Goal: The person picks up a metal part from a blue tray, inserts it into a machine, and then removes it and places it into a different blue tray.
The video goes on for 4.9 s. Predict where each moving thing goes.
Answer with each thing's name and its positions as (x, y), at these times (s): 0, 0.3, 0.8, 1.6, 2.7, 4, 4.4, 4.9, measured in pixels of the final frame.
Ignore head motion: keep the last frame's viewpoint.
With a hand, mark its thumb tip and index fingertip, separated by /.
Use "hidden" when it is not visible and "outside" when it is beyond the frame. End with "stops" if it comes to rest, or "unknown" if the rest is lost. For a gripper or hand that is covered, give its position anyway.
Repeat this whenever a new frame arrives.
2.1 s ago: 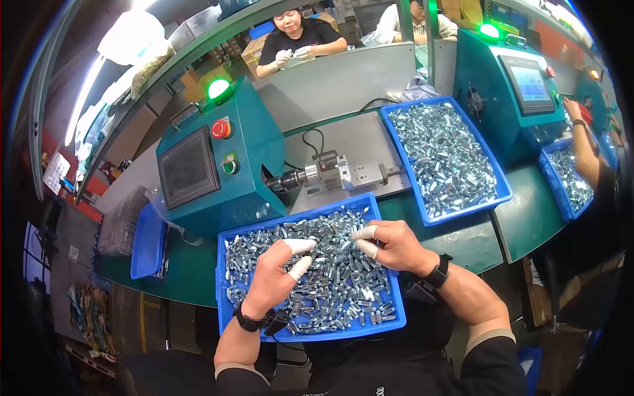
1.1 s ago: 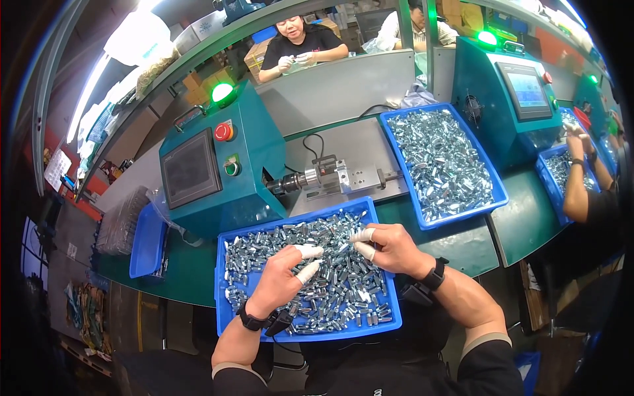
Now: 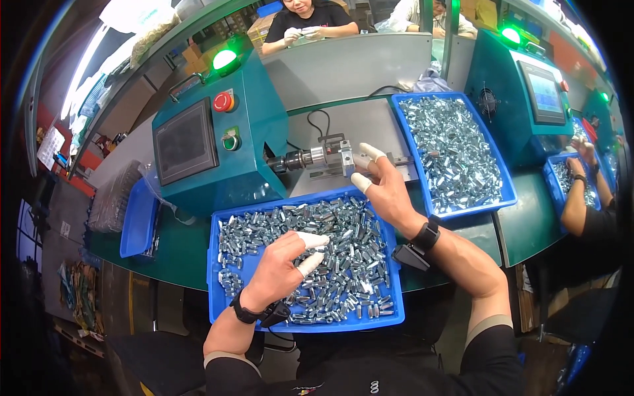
sliding metal fixture block: (350, 161) (336, 160) (334, 161) (354, 160) hidden (349, 159) stops
small silver metal part: hidden hidden hidden hidden hidden (332, 230) (348, 157) (344, 147)
right hand: (354, 178)/(361, 146) (343, 182)/(349, 146) (345, 186)/(348, 151) (353, 173)/(367, 140) (349, 139)/(360, 125) (354, 226)/(350, 210) (357, 217)/(355, 206) (356, 217)/(355, 206)

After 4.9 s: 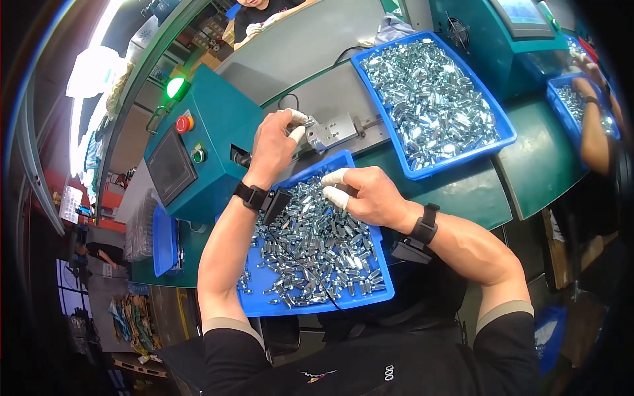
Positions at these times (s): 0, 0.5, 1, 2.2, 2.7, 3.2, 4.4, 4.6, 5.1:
sliding metal fixture block: (319, 136) (319, 136) (319, 136) (301, 140) (300, 140) (316, 137) stops
left hand: (301, 129)/(303, 120) (301, 132)/(302, 121) (300, 133)/(304, 125) (290, 242)/(289, 226) (289, 245)/(289, 229) (294, 243)/(294, 228) (302, 237)/(303, 224) (299, 229)/(300, 216) (322, 226)/(318, 221)
right hand: (327, 194)/(325, 182) (327, 193)/(324, 181) (327, 191)/(324, 181) (319, 167)/(313, 126) (320, 169)/(313, 126) (324, 159)/(323, 118) (390, 69)/(393, 42) (358, 129)/(355, 97) (349, 189)/(342, 171)

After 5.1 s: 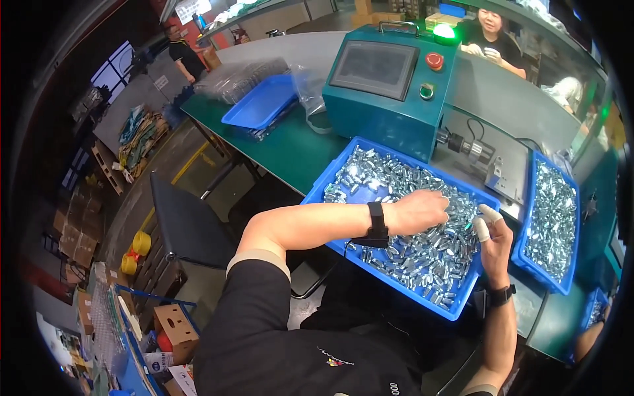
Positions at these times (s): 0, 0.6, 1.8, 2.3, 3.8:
sliding metal fixture block: (496, 176) (496, 176) (496, 176) (496, 176) (484, 166)
small silver metal part: hidden (472, 199) (493, 159) (491, 161) hidden
left hand: (433, 228)/(435, 222) (467, 200)/(476, 196) (489, 160)/(492, 155) (488, 161)/(492, 157) (424, 229)/(437, 219)
right hand: (476, 225)/(481, 209) (475, 222)/(479, 211) (470, 222)/(474, 209) (470, 221)/(474, 209) (481, 194)/(497, 169)

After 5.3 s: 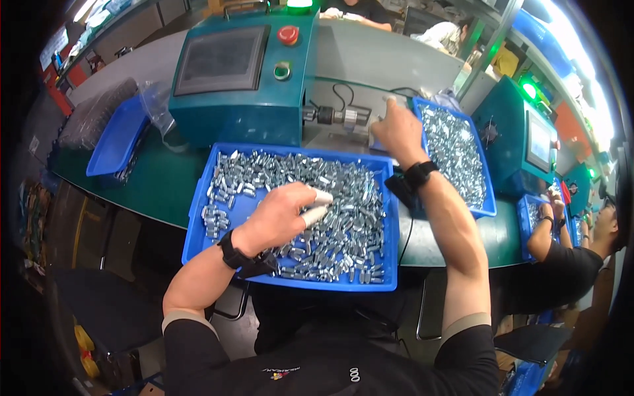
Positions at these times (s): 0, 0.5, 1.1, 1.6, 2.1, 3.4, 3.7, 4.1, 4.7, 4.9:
sliding metal fixture block: hidden (377, 135) (377, 135) (377, 135) (377, 135) (358, 128) (358, 126) (358, 129) (368, 131) (373, 133)
small silver metal part: hidden hidden hidden (344, 164) (365, 120) hidden hidden hidden hidden hidden
left hand: (321, 214)/(326, 201) (307, 201)/(310, 191) (308, 197)/(308, 193) (342, 168)/(344, 161) (360, 121)/(363, 115) (294, 205)/(303, 190) (298, 210)/(306, 197) (299, 218)/(308, 204) (305, 216)/(312, 203) (307, 216)/(313, 203)
right hand: (374, 123)/(386, 103) (419, 145)/(435, 119) (379, 173)/(388, 148) (377, 171)/(387, 147) (375, 170)/(383, 148) (363, 155)/(369, 125) (364, 157)/(369, 128) (364, 163)/(371, 132) (369, 160)/(379, 132) (372, 156)/(385, 131)

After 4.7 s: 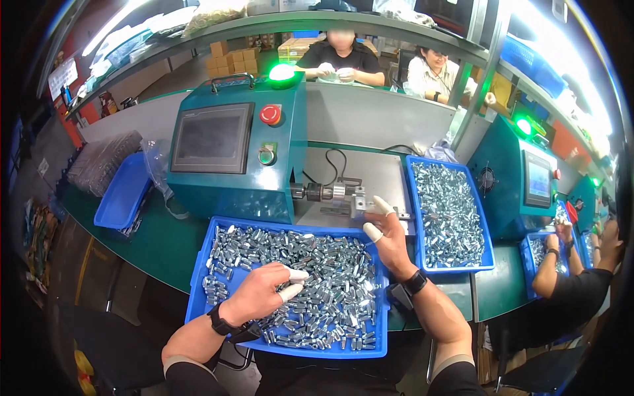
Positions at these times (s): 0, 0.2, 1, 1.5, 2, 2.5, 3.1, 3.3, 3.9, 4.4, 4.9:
small silver metal part: hidden hidden hidden hidden hidden hidden hidden hidden (301, 286) (293, 269) (297, 272)
left hand: (299, 289)/(305, 277) (301, 289)/(307, 277) (307, 288)/(313, 277) (308, 288)/(313, 277) (302, 287)/(307, 276) (292, 291)/(298, 277) (293, 299)/(296, 291) (294, 301)/(297, 292) (295, 292)/(297, 283) (289, 275)/(293, 267) (292, 277)/(296, 268)
right hand: (364, 229)/(374, 199) (367, 225)/(380, 197) (361, 189)/(377, 173) (404, 192)/(415, 175) (386, 235)/(391, 218) (364, 264)/(365, 250) (365, 268)/(366, 255) (366, 267)/(366, 255) (368, 264)/(368, 254) (371, 256)/(371, 244) (372, 257)/(370, 247)

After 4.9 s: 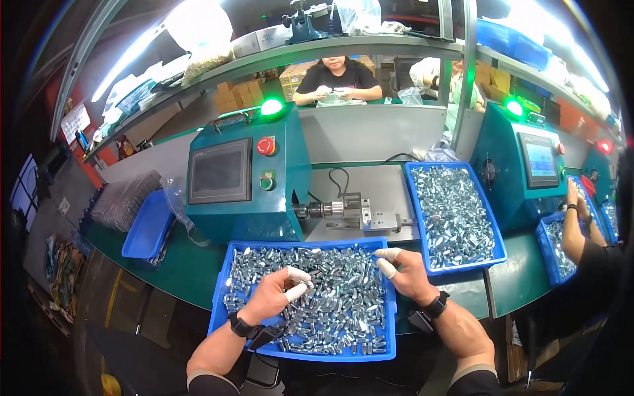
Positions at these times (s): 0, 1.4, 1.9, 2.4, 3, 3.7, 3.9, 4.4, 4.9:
sliding metal fixture block: (369, 217) (369, 217) (369, 217) (369, 217) (369, 217) (369, 217) (369, 217) (367, 213) (349, 213)
small silver metal part: (309, 283) (325, 253) (362, 204) (361, 202) (360, 199) (355, 203) (354, 206) hidden hidden
left hand: (304, 288)/(307, 280) (322, 260)/(322, 251) (358, 206)/(359, 200) (358, 205)/(359, 199) (358, 201)/(356, 196) (351, 206)/(352, 200) (350, 206)/(351, 199) (315, 267)/(322, 253) (304, 292)/(309, 280)
right hand: (378, 263)/(377, 254) (374, 260)/(374, 251) (371, 260)/(371, 250) (369, 261)/(370, 250) (369, 261)/(371, 252) (369, 261)/(371, 249) (369, 260)/(370, 249) (366, 234)/(375, 204) (360, 234)/(362, 208)

